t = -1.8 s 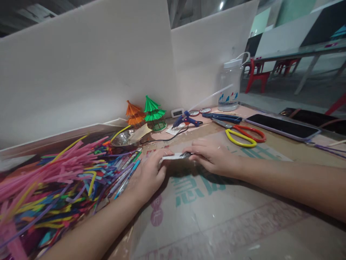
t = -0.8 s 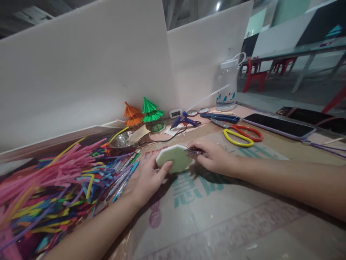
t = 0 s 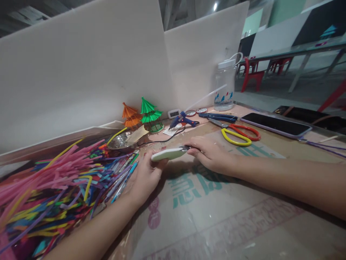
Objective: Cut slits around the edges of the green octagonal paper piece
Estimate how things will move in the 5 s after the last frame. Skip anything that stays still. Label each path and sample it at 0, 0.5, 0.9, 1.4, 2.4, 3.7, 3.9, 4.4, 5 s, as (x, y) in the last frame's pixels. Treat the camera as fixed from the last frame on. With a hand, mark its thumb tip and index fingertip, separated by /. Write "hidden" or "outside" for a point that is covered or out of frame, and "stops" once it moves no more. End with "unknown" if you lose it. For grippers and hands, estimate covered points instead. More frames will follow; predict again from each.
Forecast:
small metal thread snips: (189, 147) (189, 148) (189, 148) (188, 147) (185, 152) (184, 154) (184, 155) (191, 143) (187, 144)
right hand: (188, 149)/(181, 148) (188, 149)/(182, 149) (187, 149)/(182, 150) (186, 149)/(181, 148) (186, 154)/(180, 151) (185, 157)/(177, 154) (185, 156)/(179, 156) (185, 148)/(182, 144) (187, 146)/(177, 140)

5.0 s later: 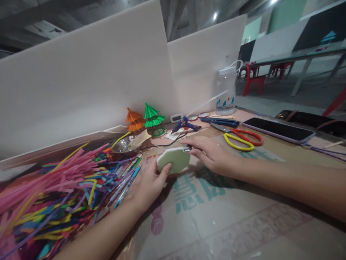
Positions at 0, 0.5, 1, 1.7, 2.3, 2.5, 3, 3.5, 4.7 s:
green octagonal paper piece: (174, 160) (176, 164) (177, 164) (177, 165) (178, 166) (179, 166) (178, 166) (180, 167) (173, 164)
small metal thread snips: (189, 148) (188, 153) (188, 153) (187, 153) (186, 155) (186, 155) (184, 155) (183, 157) (185, 160)
left hand: (170, 163)/(169, 159) (173, 168)/(173, 162) (173, 169)/(173, 163) (173, 169)/(174, 162) (173, 171)/(174, 163) (173, 171)/(174, 164) (174, 170)/(176, 162) (175, 172)/(177, 167) (169, 168)/(173, 163)
right hand: (189, 151)/(180, 145) (189, 156)/(181, 151) (189, 155)/(181, 153) (188, 157)/(180, 152) (188, 157)/(179, 152) (189, 156)/(179, 153) (187, 157)/(177, 153) (187, 159)/(177, 155) (188, 162)/(179, 159)

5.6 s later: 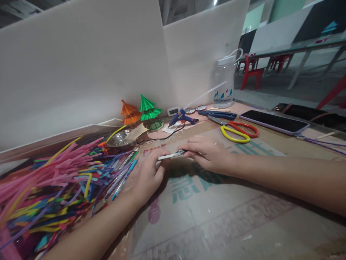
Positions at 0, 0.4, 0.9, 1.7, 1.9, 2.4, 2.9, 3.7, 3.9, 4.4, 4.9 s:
small metal thread snips: (182, 152) (185, 147) (181, 154) (186, 136) (186, 140) (185, 148) (185, 149) (187, 139) (186, 138) (186, 146) (186, 147)
left hand: (165, 160)/(170, 155) (166, 158)/(169, 154) (165, 164)/(172, 154) (168, 155)/(167, 151) (166, 156)/(166, 151) (166, 157)/(168, 156) (166, 157)/(168, 157) (164, 157)/(165, 151) (164, 155)/(165, 150) (163, 158)/(165, 153) (164, 158)/(166, 153)
right hand: (185, 153)/(176, 150) (185, 150)/(180, 146) (184, 157)/(175, 152) (185, 139)/(181, 141) (186, 141)/(180, 141) (185, 151)/(177, 147) (185, 151)/(177, 148) (186, 142)/(181, 140) (187, 141)/(181, 138) (185, 149)/(179, 145) (185, 149)/(179, 147)

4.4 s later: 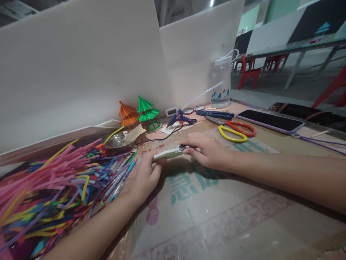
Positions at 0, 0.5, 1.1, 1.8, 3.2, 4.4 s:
small metal thread snips: (184, 147) (183, 148) (183, 148) (181, 150) (188, 140) (182, 150)

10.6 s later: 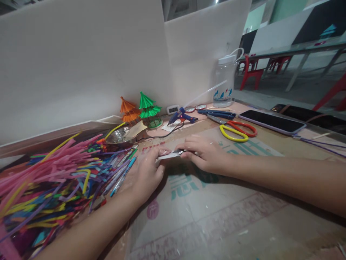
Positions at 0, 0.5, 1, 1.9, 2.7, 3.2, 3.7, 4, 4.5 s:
small metal thread snips: (182, 152) (186, 138) (186, 139) (185, 145) (183, 146) (183, 148) (185, 143) (183, 148) (183, 145)
left hand: (161, 163)/(168, 155) (165, 158)/(165, 153) (164, 154)/(163, 152) (165, 157)/(164, 157) (164, 159)/(164, 156) (165, 160)/(165, 159) (163, 158)/(162, 153) stops
right hand: (181, 154)/(174, 152) (185, 142)/(178, 140) (185, 143)/(179, 139) (183, 148)/(179, 144) (183, 151)/(178, 146) (183, 151)/(178, 149) (184, 147)/(178, 142) (183, 151)/(177, 147) (183, 150)/(178, 146)

